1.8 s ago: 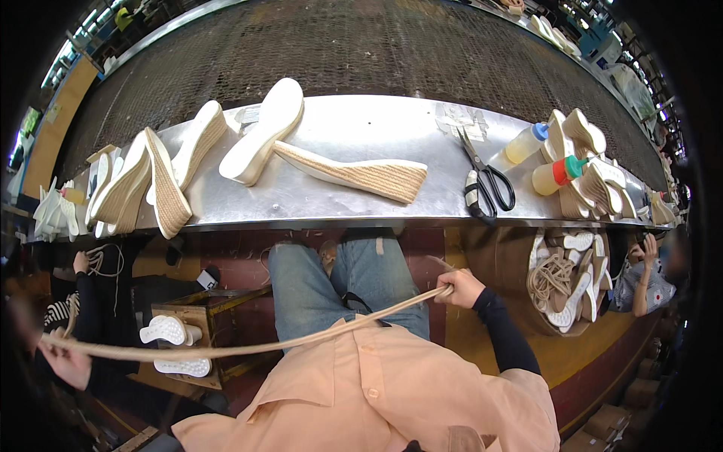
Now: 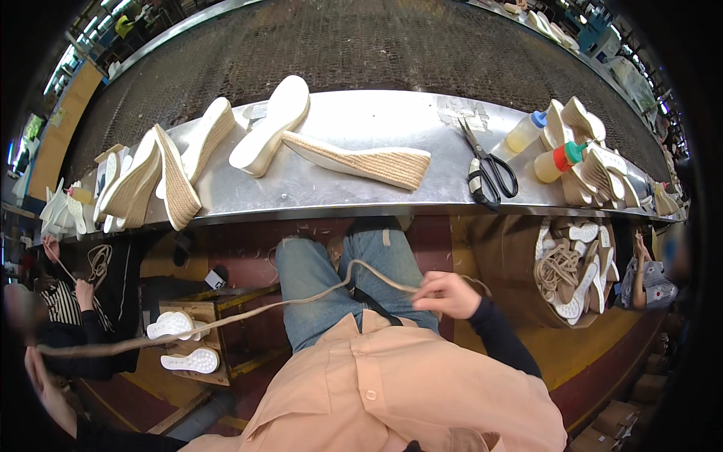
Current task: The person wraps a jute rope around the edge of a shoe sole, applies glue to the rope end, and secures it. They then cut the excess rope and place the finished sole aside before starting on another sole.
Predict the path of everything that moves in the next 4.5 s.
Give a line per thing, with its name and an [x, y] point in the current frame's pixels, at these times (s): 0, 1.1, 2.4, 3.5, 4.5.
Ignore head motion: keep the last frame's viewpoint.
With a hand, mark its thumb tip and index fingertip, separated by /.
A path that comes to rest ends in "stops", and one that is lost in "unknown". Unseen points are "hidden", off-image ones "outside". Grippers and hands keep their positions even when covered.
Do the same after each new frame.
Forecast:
braided jute rope: [271, 306] [343, 243] [404, 268] [297, 274] [287, 277]
glue bottle with blue cap: [524, 132] [524, 132] [534, 140] [535, 170] [537, 166]
left hand: [38, 359]/[30, 339] [347, 213]/[369, 215] [407, 207]/[413, 202] [422, 240]/[423, 233] [417, 240]/[418, 232]
right hand: [421, 309]/[418, 300] [370, 264]/[363, 237] [518, 145]/[535, 113] [537, 166]/[533, 138] [544, 158]/[519, 124]

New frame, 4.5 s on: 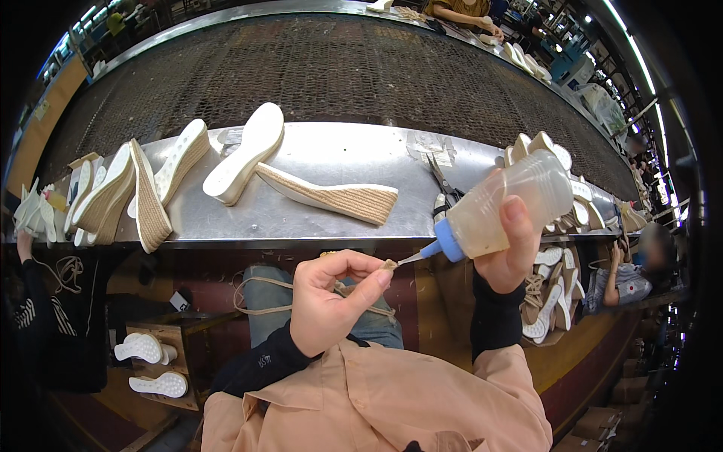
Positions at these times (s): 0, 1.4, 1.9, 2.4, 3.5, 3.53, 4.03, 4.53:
braided jute rope: [262, 311] [372, 306] [352, 297] [326, 277] [317, 273] stops
glue bottle with blue cap: [503, 209] [499, 141] [477, 158] stops
left hand: [386, 276]/[387, 269] [359, 266]/[347, 240] [353, 247]/[325, 233] [301, 201]/[250, 179] [318, 177]/[293, 135] stops
right hand: [509, 203]/[487, 167] [470, 142]/[475, 143] [401, 188]/[400, 179] [433, 178]/[427, 179] [341, 190]/[345, 195] stops

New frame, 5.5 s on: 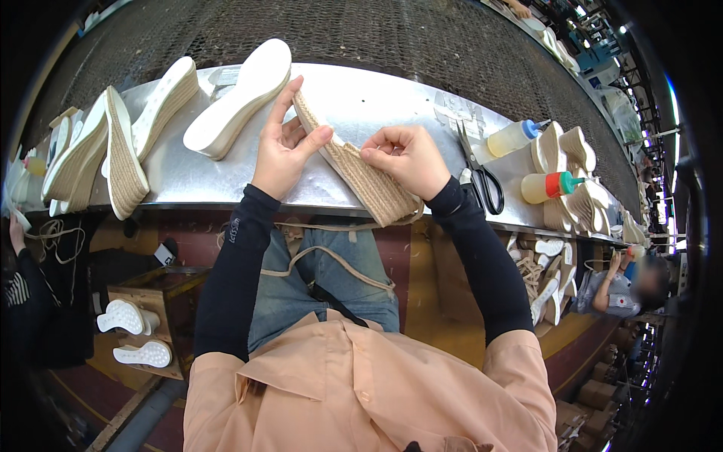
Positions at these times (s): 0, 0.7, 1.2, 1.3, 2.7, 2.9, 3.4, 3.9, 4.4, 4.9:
braided jute rope: [321, 247] [324, 243] [327, 244] [328, 243] [355, 263] [355, 263] [358, 261] [372, 265] [383, 261] [383, 255]
left hand: [331, 130]/[299, 76] [357, 152]/[288, 79] [360, 152]/[276, 87] [363, 153]/[277, 89] [386, 164]/[301, 117] [386, 164]/[303, 116] [392, 168]/[305, 118] [399, 181]/[317, 131] stops
right hand: [363, 152]/[366, 152] [380, 158]/[386, 164] [384, 163]/[389, 164] [384, 163]/[389, 165] [412, 184]/[411, 184] [414, 189]/[411, 187] [409, 189]/[411, 189] [426, 196]/[424, 196] [415, 193]/[415, 194] [417, 205]/[413, 202]

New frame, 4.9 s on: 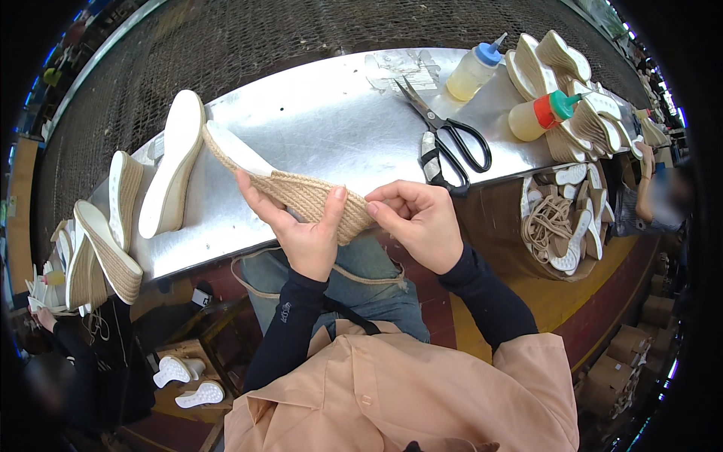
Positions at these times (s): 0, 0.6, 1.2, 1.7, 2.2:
jute-wrapped white wedge sole: [296, 191] [296, 193] [296, 193] [296, 193] [268, 195]
right hand: [373, 208]/[370, 205] [367, 207]/[370, 202] [391, 222]/[387, 210] [379, 219]/[379, 211] [358, 269]/[357, 264]

